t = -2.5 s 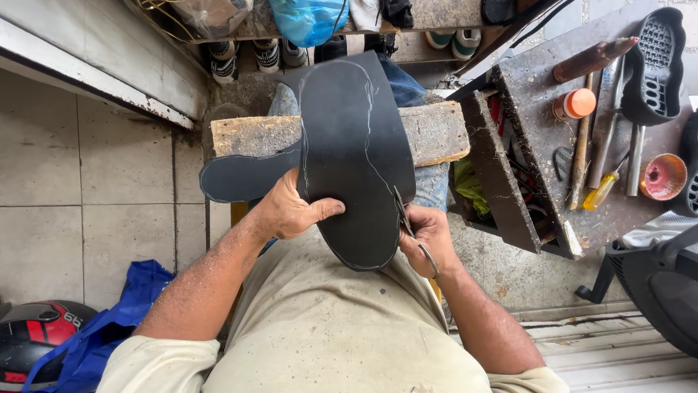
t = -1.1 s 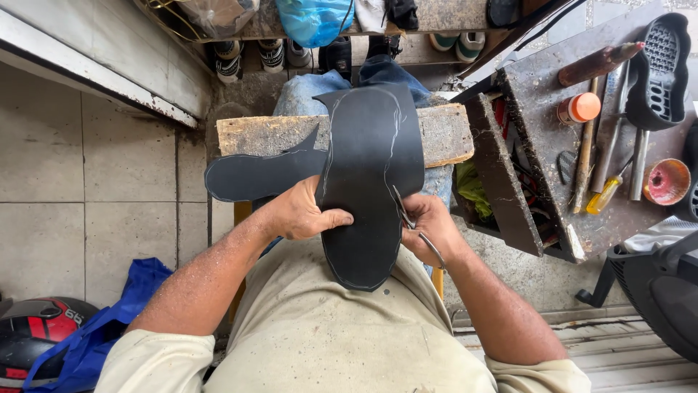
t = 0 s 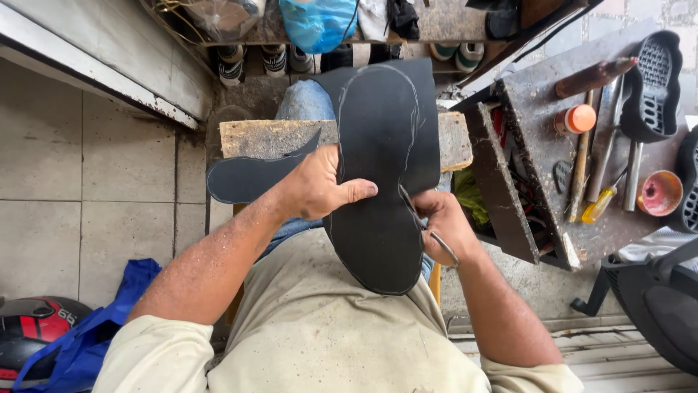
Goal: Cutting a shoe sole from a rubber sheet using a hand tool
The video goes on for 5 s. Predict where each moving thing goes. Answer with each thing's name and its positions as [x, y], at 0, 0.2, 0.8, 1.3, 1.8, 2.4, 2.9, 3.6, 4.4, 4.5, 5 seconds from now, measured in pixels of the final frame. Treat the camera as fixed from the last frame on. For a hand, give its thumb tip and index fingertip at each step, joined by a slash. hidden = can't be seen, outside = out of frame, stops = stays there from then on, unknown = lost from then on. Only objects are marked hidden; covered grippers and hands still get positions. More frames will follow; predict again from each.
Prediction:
black rubber sheet with chalk sole outline: [380, 175] [377, 172] [369, 177] [366, 180] [362, 180] [367, 192] [374, 202] [382, 214] [384, 218] [384, 218] [389, 213]
metal scissors: [420, 221] [419, 218] [421, 231] hidden hidden [395, 199] [398, 198] [400, 202] [409, 205] [410, 206] [425, 204]
left hand: [383, 179]/[383, 162] [377, 178]/[379, 162] [374, 190]/[376, 175] [371, 198]/[375, 180] [368, 210]/[373, 181] [369, 178]/[359, 150] [375, 186]/[366, 161] [378, 194]/[373, 171] [381, 200]/[376, 179] [381, 199]/[376, 181] [391, 189]/[377, 173]
right hand: [387, 227]/[397, 223] [385, 223]/[394, 227] [388, 220]/[393, 228] [387, 214]/[391, 223] [384, 219]/[386, 228] [379, 218]/[388, 231] [379, 216]/[390, 227] [378, 210]/[395, 214] [383, 205]/[399, 207] [384, 204]/[400, 209] [393, 202]/[410, 206]

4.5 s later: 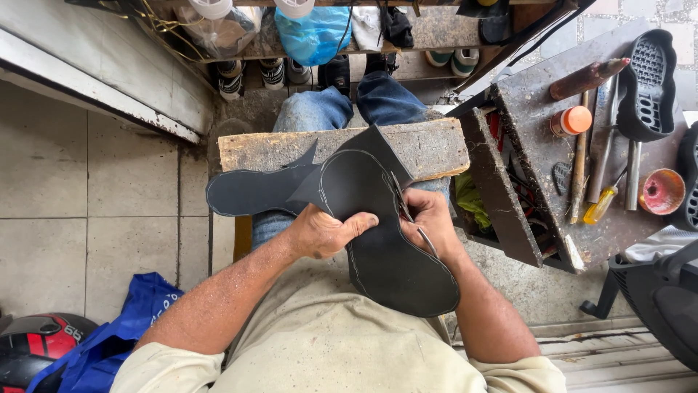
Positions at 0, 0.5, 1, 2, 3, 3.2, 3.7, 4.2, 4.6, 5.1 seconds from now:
black rubber sheet with chalk sole outline: [382, 227] [386, 223] [394, 222] [404, 222] [400, 219] [391, 217] [363, 211] [363, 204] [369, 195] [358, 189]
metal scissors: [408, 214] [422, 213] [438, 206] [460, 199] [504, 195] [501, 205] [450, 212] [450, 214] [444, 213] [446, 202]
left hand: [378, 209]/[373, 191] [388, 198]/[373, 183] [398, 191]/[392, 181] [398, 199]/[404, 193] [417, 198]/[424, 194] [408, 197]/[411, 194] [391, 203]/[384, 187] [389, 196]/[360, 190] [392, 189]/[367, 183] [393, 182]/[378, 175]
right hand: [383, 213]/[399, 217] [390, 211]/[407, 215] [401, 204]/[419, 206] [420, 189]/[434, 201] [463, 191]/[482, 198] [443, 197]/[462, 200] [411, 219]/[428, 210] [421, 216]/[434, 215] [419, 214]/[432, 218] [423, 201]/[436, 210]

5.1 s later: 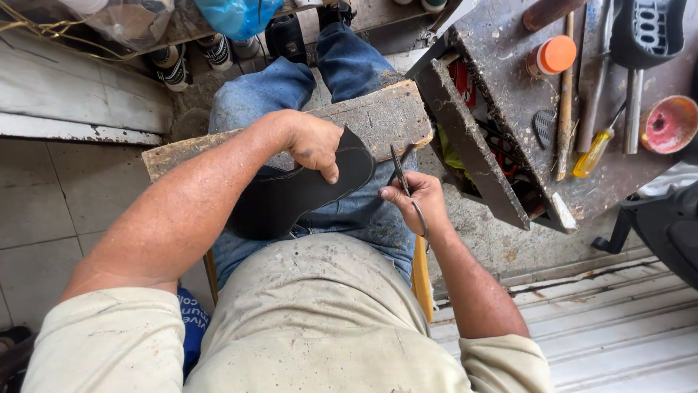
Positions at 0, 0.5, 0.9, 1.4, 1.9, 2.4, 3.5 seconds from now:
black rubber sheet with chalk sole outline: [300, 190] [302, 212] [300, 197] [220, 166] [212, 170] [221, 175] [273, 174]
metal scissors: [405, 186] [389, 161] [395, 189] [313, 228] [320, 215] [330, 198] [344, 202]
left hand: [337, 176]/[321, 169] [335, 200]/[340, 137] [281, 314]/[320, 224] [259, 190]/[250, 162] [261, 195]/[251, 170] [263, 200]/[258, 179] [291, 201]/[289, 175]
right hand: [379, 188]/[395, 195] [361, 180]/[374, 164] [344, 205]/[368, 188] [282, 243]/[298, 234] [297, 221]/[311, 233] [313, 211]/[327, 218] [331, 205]/[345, 225]

